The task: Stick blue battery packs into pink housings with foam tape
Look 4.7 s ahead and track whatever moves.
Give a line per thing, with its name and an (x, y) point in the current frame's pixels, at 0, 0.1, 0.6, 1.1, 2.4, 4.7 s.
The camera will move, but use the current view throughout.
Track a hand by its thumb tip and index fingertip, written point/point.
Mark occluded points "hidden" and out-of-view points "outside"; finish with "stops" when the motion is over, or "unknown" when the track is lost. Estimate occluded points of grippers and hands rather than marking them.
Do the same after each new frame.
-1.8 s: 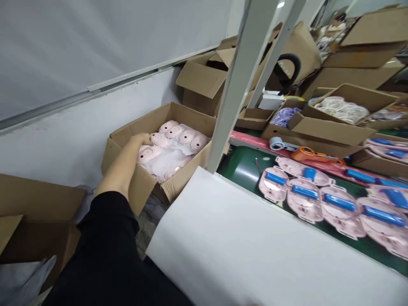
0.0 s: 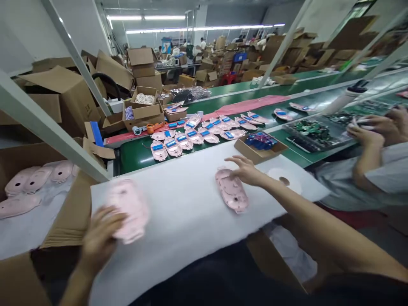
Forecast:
pink plastic housing: (231, 190) (227, 182) (228, 179) (231, 177) hidden (241, 157)
pink plastic housing: (159, 209) (166, 208) (188, 199) (184, 190) hidden (224, 162)
right hand: (235, 173)/(231, 179) (233, 167)/(226, 172) (232, 191)/(230, 183) (236, 194)/(237, 184) unknown

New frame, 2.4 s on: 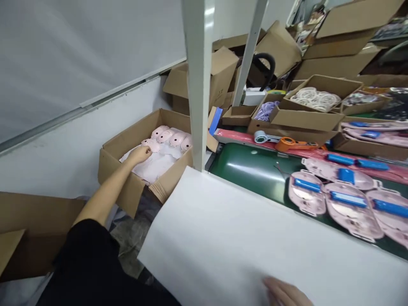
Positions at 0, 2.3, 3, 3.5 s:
pink plastic housing: hidden (326, 277) (376, 289) (407, 302)
left hand: (156, 153)/(153, 152) (323, 238)/(319, 234) (380, 253)/outside (164, 157)/(168, 153)

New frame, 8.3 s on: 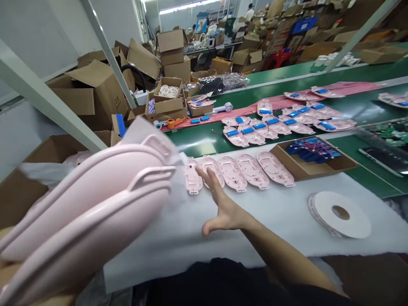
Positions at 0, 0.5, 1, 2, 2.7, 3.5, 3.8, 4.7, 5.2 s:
pink plastic housing: hidden (159, 167) (146, 174) (142, 192) (140, 182) (154, 181) (154, 182) (160, 186) (158, 188)
pink plastic housing: hidden (152, 179) (146, 189) (145, 206) (165, 190) (173, 176) stops
pink plastic housing: hidden (128, 174) (146, 199) (148, 222) (148, 225) (139, 227) (128, 215) (135, 210) (140, 202)

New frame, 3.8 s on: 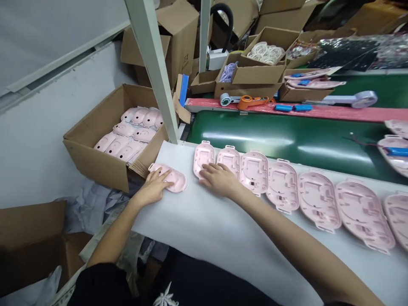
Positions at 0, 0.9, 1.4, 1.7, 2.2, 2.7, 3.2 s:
pink plastic housing: (168, 178) (176, 176) (181, 171) (181, 164) (185, 161) (180, 167) (180, 167)
left hand: (166, 188)/(173, 184) (178, 184)/(181, 179) (190, 173)/(192, 162) (199, 170)/(201, 158) (200, 167)/(201, 154) (140, 146)/(136, 143) (133, 135)/(129, 128)
right hand: (200, 180)/(200, 174) (205, 191)/(205, 182) (218, 179)/(223, 168) (211, 175)/(220, 166) (213, 187)/(219, 172) unknown

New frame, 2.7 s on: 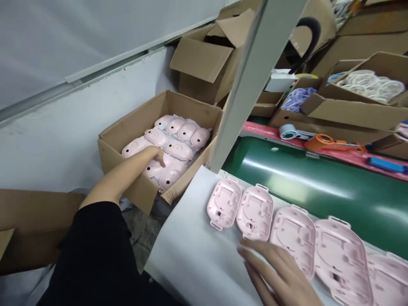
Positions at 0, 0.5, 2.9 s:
pink plastic housing: (224, 203) (224, 203) (256, 212)
left hand: (169, 160)/(164, 155) (165, 147)/(162, 138) (257, 256)/(286, 251)

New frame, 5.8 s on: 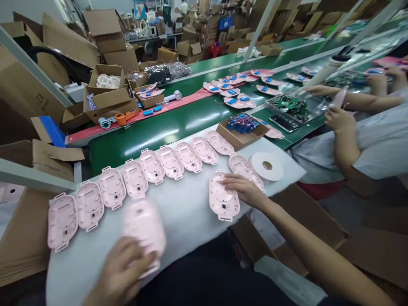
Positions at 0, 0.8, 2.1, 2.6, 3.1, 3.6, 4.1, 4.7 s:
pink plastic housing: (224, 196) (230, 188) (240, 188) hidden hidden hidden (231, 185) (231, 185)
pink plastic housing: (144, 234) (205, 199) (223, 196) hidden hidden hidden (212, 191) (212, 191)
pink plastic housing: hidden hidden hidden outside outside outside (200, 201) (197, 211)
pink plastic housing: hidden hidden outside outside outside outside (89, 256) (166, 216)
left hand: (167, 257)/(180, 249) (188, 219)/(201, 218) (228, 194)/(214, 182) (46, 261)/(49, 250) outside outside (130, 191)/(126, 179) (172, 228)/(171, 210)
right hand: (230, 186)/(222, 192) (235, 195)/(222, 186) (233, 191)/(224, 184) unknown

